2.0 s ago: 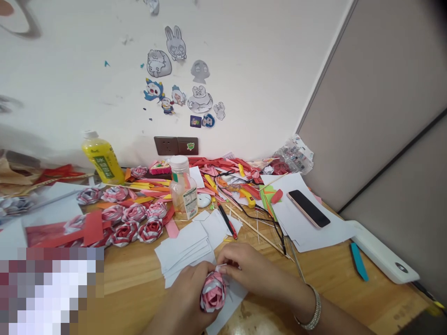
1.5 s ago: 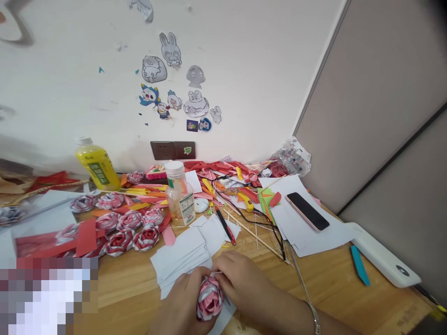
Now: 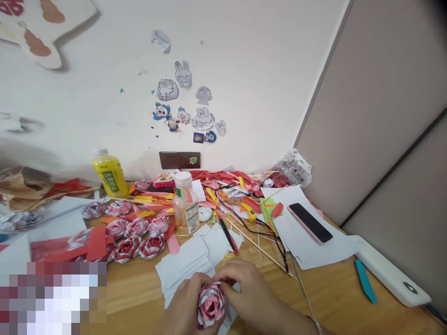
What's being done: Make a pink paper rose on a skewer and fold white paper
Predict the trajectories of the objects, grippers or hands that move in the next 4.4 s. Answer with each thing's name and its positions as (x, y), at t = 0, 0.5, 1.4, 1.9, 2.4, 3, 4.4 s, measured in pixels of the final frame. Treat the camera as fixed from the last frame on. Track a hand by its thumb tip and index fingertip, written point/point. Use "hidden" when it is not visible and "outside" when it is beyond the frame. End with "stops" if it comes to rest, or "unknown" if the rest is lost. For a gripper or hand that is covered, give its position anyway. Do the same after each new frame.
pink and white paper rose: (211, 304) (204, 296) (202, 294) (210, 297) (208, 307) (207, 302) (211, 303)
left hand: (214, 307)/(214, 293) (212, 296)/(209, 284) (211, 298)/(205, 272) (211, 308)/(211, 269) (211, 317)/(212, 271) (213, 311)/(219, 278) (204, 317)/(217, 290)
right hand: (224, 286)/(211, 290) (217, 284)/(204, 284) (213, 273)/(215, 266) (216, 275)/(222, 267) (212, 283)/(216, 276) (214, 281)/(217, 279) (218, 281)/(216, 291)

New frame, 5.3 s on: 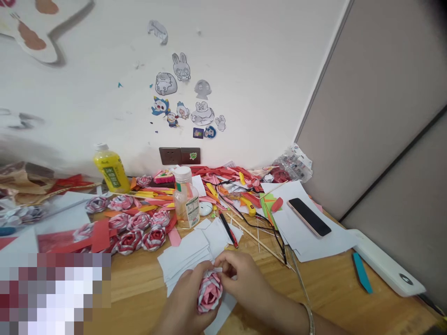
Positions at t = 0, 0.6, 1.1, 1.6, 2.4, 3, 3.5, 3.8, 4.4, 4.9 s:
pink and white paper rose: (210, 290) (202, 283) (200, 282) (203, 286) stops
left hand: (211, 298)/(217, 273) (209, 284)/(210, 272) (212, 282)/(208, 267) (215, 294)/(210, 265) (214, 289)/(217, 270) (213, 288)/(217, 271) (212, 286)/(217, 271) (212, 286)/(217, 270) (214, 288)/(217, 271) (215, 294)/(216, 276)
right hand: (222, 276)/(212, 271) (220, 278)/(205, 268) (218, 282)/(204, 271) (212, 281)/(204, 269) (217, 269)/(221, 266) (215, 271)/(216, 278) (216, 273)/(216, 267) (216, 274)/(217, 270) (220, 273)/(212, 277) (214, 276)/(211, 278)

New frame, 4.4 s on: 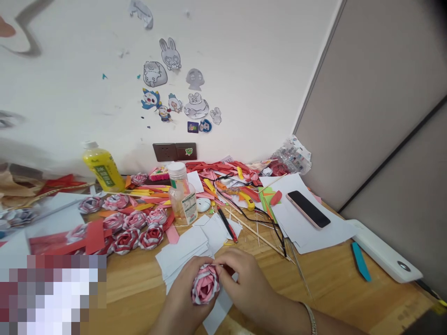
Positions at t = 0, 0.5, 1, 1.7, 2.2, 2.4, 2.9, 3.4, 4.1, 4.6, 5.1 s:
pink and white paper rose: (205, 285) (202, 286) (198, 289) (190, 286) (193, 282) (194, 283) (191, 275) (200, 279) (202, 281) stops
long wooden stick: (257, 234) (257, 234) (257, 234) (257, 234) (254, 232) (257, 233) (253, 236) (215, 267) (219, 269) stops
left hand: (213, 284)/(216, 267) (214, 291)/(215, 272) (215, 292)/(213, 273) (208, 284)/(208, 265) (209, 279)/(208, 267) (208, 281)/(209, 273) (211, 274)/(204, 261) (215, 277)/(210, 261) (216, 285)/(211, 266) (214, 283)/(214, 270) (214, 285)/(216, 270)
right hand: (219, 269)/(211, 273) (212, 272)/(210, 275) (213, 280)/(206, 276) (213, 303)/(195, 268) (251, 227)/(247, 225) (254, 231)/(250, 232) (240, 227)/(237, 236) (217, 273)/(203, 267) (217, 269)/(212, 274) stops

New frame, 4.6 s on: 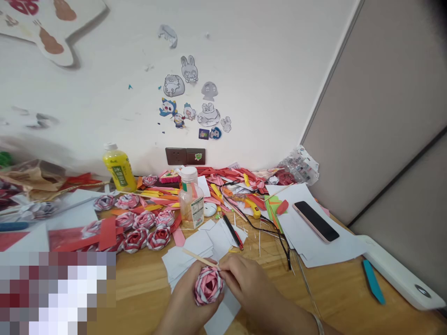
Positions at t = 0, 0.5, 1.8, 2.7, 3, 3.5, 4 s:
long wooden stick: (226, 273) (225, 276) (232, 267) (228, 276) (229, 271) (225, 279) (230, 273)

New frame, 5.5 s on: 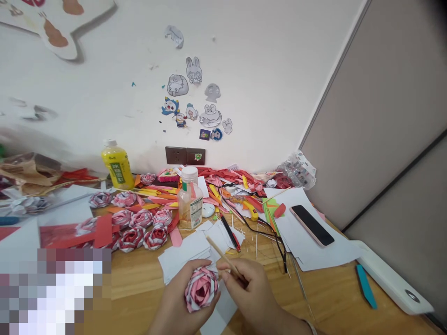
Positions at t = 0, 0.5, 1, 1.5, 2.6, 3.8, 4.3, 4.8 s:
pink and white paper rose: (201, 288) (198, 288) (196, 275) (191, 279) (204, 293) (205, 297) (206, 297) (204, 294)
long wooden stick: (236, 271) (230, 282) (234, 276) (228, 282) (224, 272) (231, 277) (231, 278) (228, 277)
left hand: (216, 285)/(211, 269) (216, 286)/(210, 267) (211, 278)/(198, 254) (210, 278)/(194, 255) (216, 293)/(211, 270) (219, 297)/(212, 277) (218, 298)/(211, 279) (218, 293)/(211, 277)
right hand: (224, 276)/(213, 275) (220, 286)/(218, 305) (222, 280)/(212, 290) (216, 288)/(205, 294) (222, 277)/(214, 278) (222, 283)/(214, 272) (223, 278)/(218, 280) (221, 278)/(213, 282)

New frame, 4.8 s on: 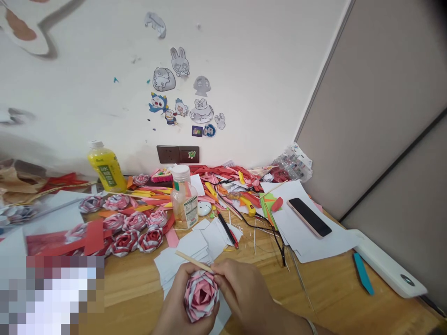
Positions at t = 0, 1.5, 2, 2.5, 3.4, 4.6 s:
pink and white paper rose: (201, 295) (205, 300) (199, 280) (202, 284) (206, 292) (208, 296)
long wooden stick: (225, 276) (221, 302) (233, 261) (223, 267) (232, 271) (233, 275)
left hand: (215, 293)/(208, 278) (204, 310)/(206, 275) (216, 291)/(206, 259) unknown
right hand: (217, 278)/(211, 282) (221, 283)/(216, 279) (226, 265)/(221, 252) (215, 273)/(211, 270) (222, 272)/(212, 273) (220, 275)/(213, 277)

